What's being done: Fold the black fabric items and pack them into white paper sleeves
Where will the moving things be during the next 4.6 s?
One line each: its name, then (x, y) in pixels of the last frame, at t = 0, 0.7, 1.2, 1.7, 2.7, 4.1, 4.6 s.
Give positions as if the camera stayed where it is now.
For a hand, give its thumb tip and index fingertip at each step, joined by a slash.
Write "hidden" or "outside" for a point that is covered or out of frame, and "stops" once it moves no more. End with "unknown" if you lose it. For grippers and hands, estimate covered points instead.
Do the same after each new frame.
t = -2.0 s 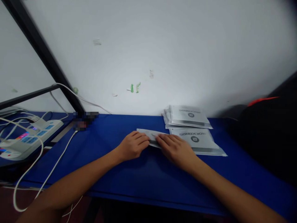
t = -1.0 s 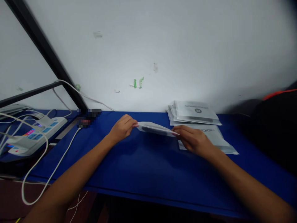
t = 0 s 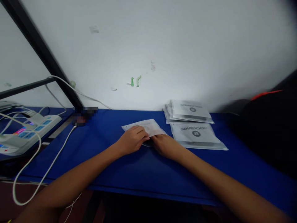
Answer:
white translucent sleeve with logo: (145, 129) (147, 121) (147, 115) stops
black fabric piece: hidden (151, 149) (157, 148) (149, 138) (143, 138) (147, 144) (146, 139)
left hand: (148, 137)/(148, 138) (142, 133)/(142, 125) (162, 162)/(159, 131) (133, 146)/(146, 133) (118, 136)/(125, 123) (136, 157)/(139, 145) (128, 122)/(128, 122)
right hand: (154, 140)/(147, 135) (165, 148)/(150, 146) (165, 147)/(157, 142) (172, 146)/(161, 142) (178, 143)/(166, 142) (167, 129)/(171, 134) (170, 124)/(172, 122)

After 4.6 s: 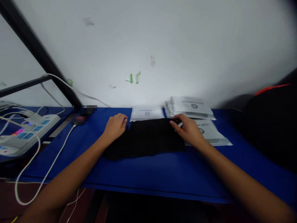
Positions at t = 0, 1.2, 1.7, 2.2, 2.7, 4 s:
white translucent sleeve with logo: (207, 133) (207, 133) (196, 132) (195, 123) (153, 129) (159, 129)
black fabric piece: (146, 139) (150, 165) stops
left hand: (127, 120)/(128, 121) (142, 152)/(140, 151) (144, 167)/(147, 136) (146, 163)/(149, 135) (141, 135)/(142, 137) (131, 121)/(134, 122)
right hand: (170, 122)/(172, 120) (176, 156)/(170, 152) (209, 144)/(193, 126) (210, 131)/(200, 121) (167, 136)/(159, 130) (184, 132)/(178, 133)

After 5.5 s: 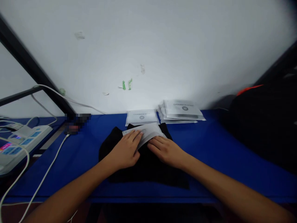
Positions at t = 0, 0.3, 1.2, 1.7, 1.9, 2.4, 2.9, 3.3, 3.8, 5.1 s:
white translucent sleeve with logo: (145, 133) (140, 130) (143, 117) stops
black fabric piece: hidden (145, 150) (156, 148) (151, 144) (146, 142) (143, 144) (145, 146) (144, 143) (145, 147) (143, 153)
left hand: (136, 149)/(144, 135) (124, 135)/(135, 126) (155, 157)/(158, 126) (136, 159)/(141, 133) (125, 149)/(134, 133) (116, 135)/(113, 136) (122, 148)/(131, 142) (128, 131)/(125, 133) (132, 137)/(127, 135) (119, 179)/(122, 174)
right hand: (152, 150)/(148, 148) (162, 159)/(152, 159) (165, 147)/(154, 140) (173, 139)/(165, 142) (176, 139)/(166, 142) (173, 141)/(166, 142) (174, 153)/(162, 144) (166, 136)/(166, 137) (162, 126)/(163, 125) (178, 180)/(179, 176)

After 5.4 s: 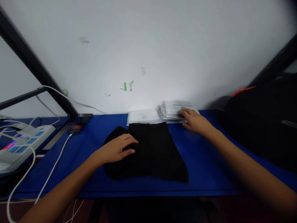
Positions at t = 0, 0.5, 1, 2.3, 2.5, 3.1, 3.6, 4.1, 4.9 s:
white translucent sleeve with logo: (180, 108) (173, 109) (143, 130) (145, 129) (144, 125) (143, 125) (145, 126) (145, 132) (145, 135)
left hand: (135, 154)/(139, 145) (145, 172)/(148, 147) (136, 137)/(137, 138) (136, 133)/(137, 135) (126, 125)/(127, 126) (133, 129)/(130, 129) (130, 131)/(129, 133) (139, 141)/(138, 144) (137, 151)/(149, 140)
right hand: (183, 121)/(178, 114) (179, 113)/(174, 108) (150, 136)/(145, 133) (158, 137)/(152, 138) (165, 128)/(161, 128) (164, 128)/(160, 127) (166, 127)/(160, 124) (147, 147)/(139, 141) (154, 159)/(146, 154)

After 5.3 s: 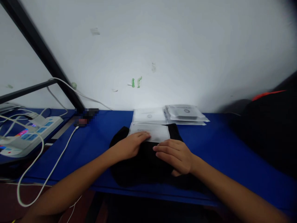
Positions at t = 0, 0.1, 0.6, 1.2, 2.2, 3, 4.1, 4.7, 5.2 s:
white translucent sleeve with logo: (150, 133) (150, 129) (151, 115) stops
white translucent sleeve with logo: (186, 111) (186, 111) (186, 111) (186, 111) (186, 111) (186, 111) (186, 111) (177, 109) (153, 138)
black fabric piece: (150, 154) (151, 152) (155, 148) (155, 145) (148, 147) (154, 150) (156, 172) stops
left hand: (137, 143)/(152, 136) (135, 133)/(149, 128) (151, 121)/(150, 115) (139, 160)/(145, 134) (121, 128)/(116, 123) (134, 120)/(135, 121) (142, 153)/(142, 143) (141, 172)/(145, 143) (136, 147)/(140, 148)
right hand: (174, 178)/(155, 158) (176, 179)/(156, 160) (161, 152)/(147, 151) (183, 147)/(168, 148) (184, 160)/(176, 148) (176, 124)/(176, 124) (187, 127)/(185, 124) (181, 113)/(179, 109) (162, 145)/(157, 141)

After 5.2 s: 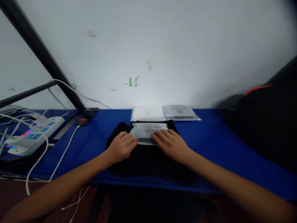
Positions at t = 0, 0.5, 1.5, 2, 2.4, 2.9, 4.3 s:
white translucent sleeve with logo: (149, 133) (140, 131) (149, 127) (153, 132) (155, 130) (149, 128) (152, 112)
black fabric piece: hidden hidden hidden hidden hidden (149, 137) (161, 136)
left hand: (134, 142)/(138, 143) (157, 150)/(159, 151) (132, 131)/(133, 130) (150, 143)/(146, 142) (152, 137)/(148, 137) (149, 141)/(152, 134) (145, 117)/(147, 112)
right hand: (158, 140)/(153, 136) (160, 144)/(157, 147) (173, 128)/(165, 129) (175, 138)/(166, 134) (165, 146)/(156, 144) (153, 139)/(150, 140) (171, 136)/(167, 135)

